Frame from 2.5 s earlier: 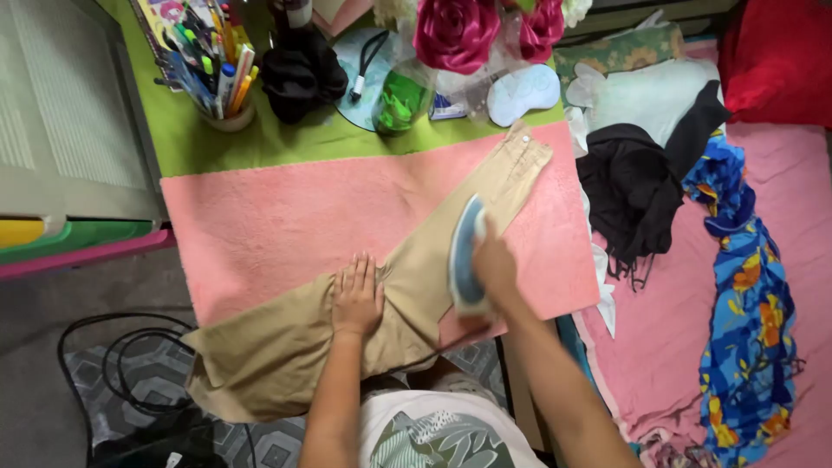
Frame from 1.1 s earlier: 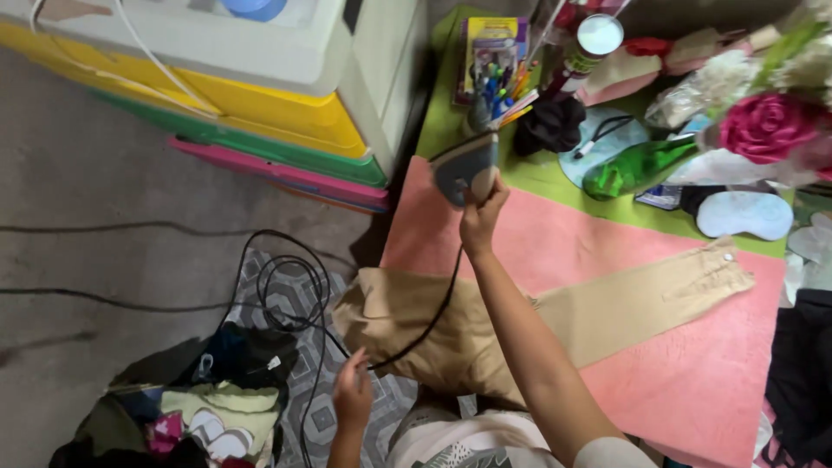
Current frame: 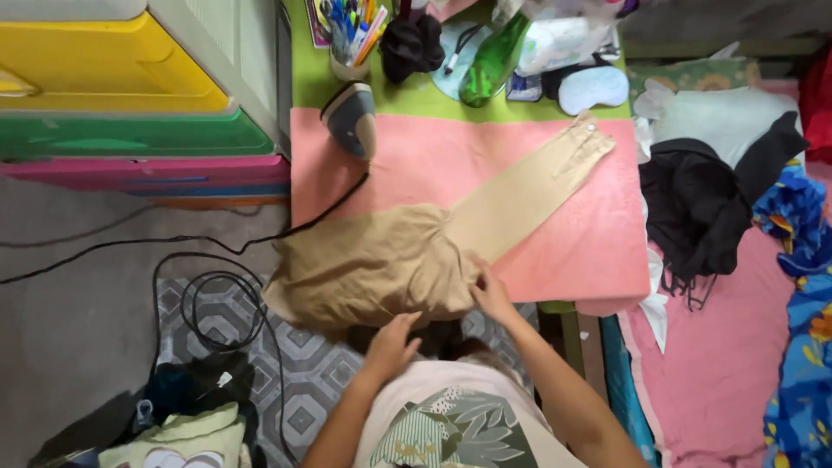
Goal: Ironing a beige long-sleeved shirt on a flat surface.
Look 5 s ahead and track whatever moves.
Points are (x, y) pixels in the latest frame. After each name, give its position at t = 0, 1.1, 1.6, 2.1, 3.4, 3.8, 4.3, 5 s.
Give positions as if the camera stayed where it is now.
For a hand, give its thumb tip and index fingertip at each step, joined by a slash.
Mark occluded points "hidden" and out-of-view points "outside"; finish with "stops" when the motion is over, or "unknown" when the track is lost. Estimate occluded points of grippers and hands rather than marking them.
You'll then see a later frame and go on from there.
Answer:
beige long-sleeved shirt: (410, 260) outside (531, 454) (509, 398) (373, 321) (409, 307) (418, 285) (416, 286)
left hand: (419, 339)/(416, 313) outside (402, 458)/(326, 458) (317, 436)/(276, 435) (145, 330)/(152, 342) (242, 287)/(243, 284) (392, 253)/(381, 222) (364, 278)/(361, 262)
right hand: (470, 285)/(477, 256) outside/(478, 449) (691, 258)/(672, 248) (694, 253)/(693, 235) (617, 284)/(610, 283) (652, 247)/(650, 239) (609, 253)/(614, 254) (595, 245)/(598, 238)

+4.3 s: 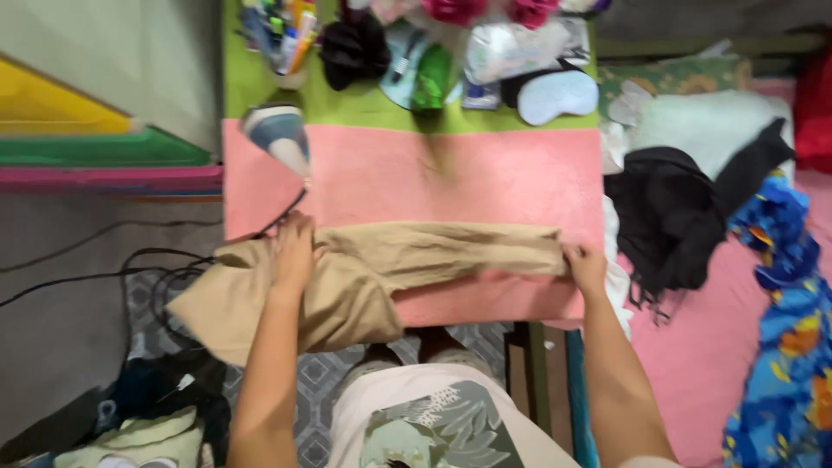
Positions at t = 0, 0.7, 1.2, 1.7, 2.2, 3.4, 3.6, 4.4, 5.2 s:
beige long-sleeved shirt: (351, 279) (342, 284) (356, 282) (340, 278) (346, 272) (352, 288) (349, 286) (352, 279) (332, 279)
left hand: (324, 248)/(311, 217) (301, 271)/(298, 255) (298, 261)/(279, 258) (402, 293)/(385, 278) (397, 303)/(400, 288) (308, 263)/(299, 248) (307, 262)/(299, 255) (301, 265)/(291, 262) (377, 258)/(354, 228)
right hand: (564, 247)/(570, 248) (548, 239)/(551, 233) (581, 213)/(585, 209) (554, 226)/(555, 191) (571, 194)/(567, 176) (563, 216)/(559, 207) (573, 196)/(562, 204) (564, 165)/(567, 168) (513, 190)/(513, 164)

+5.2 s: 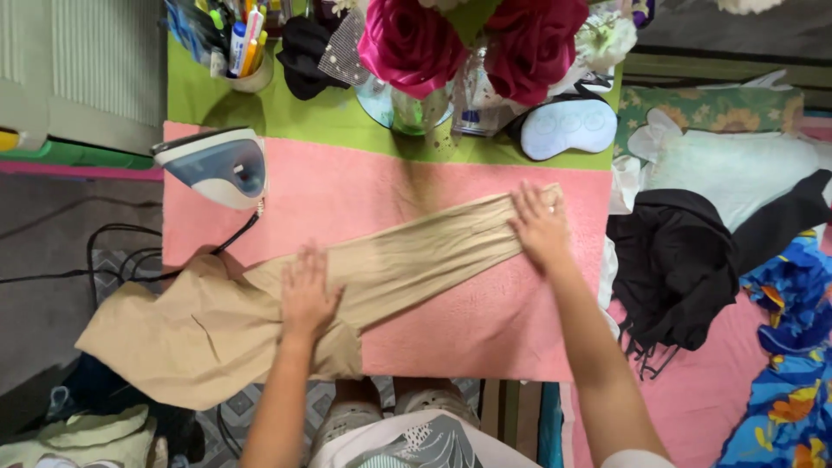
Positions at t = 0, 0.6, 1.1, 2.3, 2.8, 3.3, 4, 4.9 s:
blue and white clothes iron: (218, 166) (218, 166) (222, 181) (292, 357) (278, 345) (250, 328) (297, 356) (241, 323)
beige long-sleeved shirt: (293, 306) (302, 303) (304, 331) (316, 303) (301, 312) (293, 311) (301, 305) (304, 311)
left hand: (346, 284)/(324, 247) (342, 274)/(308, 239) (220, 321)/(196, 292) (278, 252)/(282, 250) (269, 275)/(269, 266) (268, 269)/(268, 261) stops
right hand: (508, 218)/(512, 188) (513, 209)/(524, 187) (275, 186)/(283, 167) (353, 333)/(379, 319) (351, 326)/(340, 293) (328, 304)/(317, 273) (365, 332)/(364, 298) (296, 288)/(289, 259)

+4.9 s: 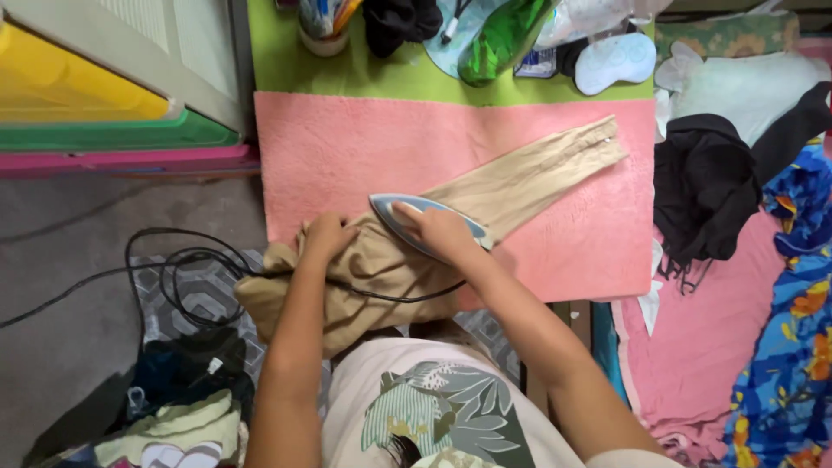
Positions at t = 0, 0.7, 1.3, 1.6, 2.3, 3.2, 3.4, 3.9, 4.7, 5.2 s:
blue and white clothes iron: (422, 225) (439, 242) (428, 232) (468, 260) (475, 250) (453, 239) (410, 224) (486, 250) (491, 243) (438, 221)
right hand: (405, 230)/(397, 203) (425, 248)/(416, 223) (418, 239)/(405, 212) (460, 263)/(454, 234) (467, 256)/(461, 227) (442, 246)/(434, 219) (396, 229)/(384, 201) (480, 255)/(472, 226) (483, 247)/(476, 218) (423, 224)/(414, 195)

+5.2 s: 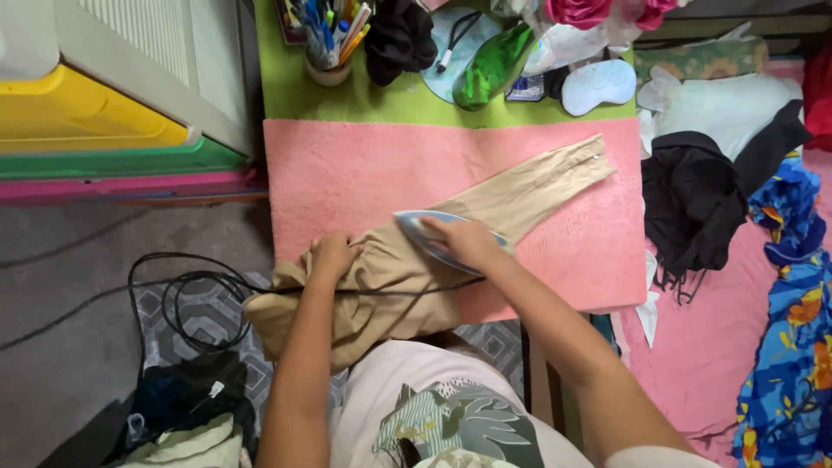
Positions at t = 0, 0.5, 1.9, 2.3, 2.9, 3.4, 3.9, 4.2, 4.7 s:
blue and white clothes iron: (445, 239) (471, 255) (507, 253) (439, 228) (478, 239) (479, 259) (481, 261) (492, 210) (518, 203)
right hand: (430, 243)/(421, 215) (465, 258)/(456, 230) (499, 255)/(499, 226) (429, 224)/(428, 199) (471, 235)/(468, 211) (473, 245)/(484, 220) (479, 242)/(484, 220) (498, 183)/(507, 165) (527, 177)/(541, 161)

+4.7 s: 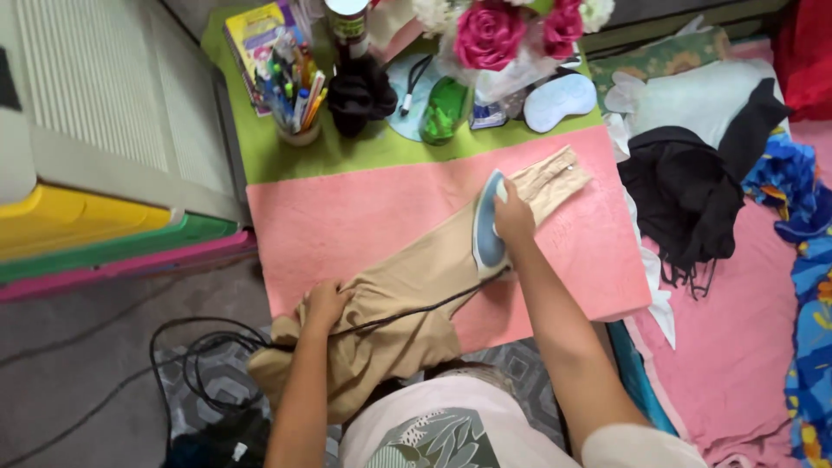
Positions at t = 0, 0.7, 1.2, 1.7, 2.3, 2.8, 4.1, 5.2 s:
blue and white clothes iron: (491, 222) (488, 251) (502, 257) (505, 252) (513, 241) (503, 257) (497, 241) (491, 234)
beige long-sleeved shirt: (397, 309) (395, 306) (392, 303) (397, 310) (413, 294) (411, 300) (406, 299) (407, 292)
left hand: (354, 291)/(342, 292) (348, 295)/(336, 295) (342, 297)/(333, 298) (416, 265)/(423, 238) (431, 270)/(437, 237) (432, 269)/(437, 238) (430, 271)/(427, 234) (426, 261)/(428, 231)
right hand: (495, 196)/(506, 179) (491, 224)/(505, 202) (515, 224)/(531, 207) (519, 230)/(533, 219) (525, 219)/(537, 212) (516, 234)/(530, 223) (505, 219)/(514, 206) (498, 210)/(511, 195)

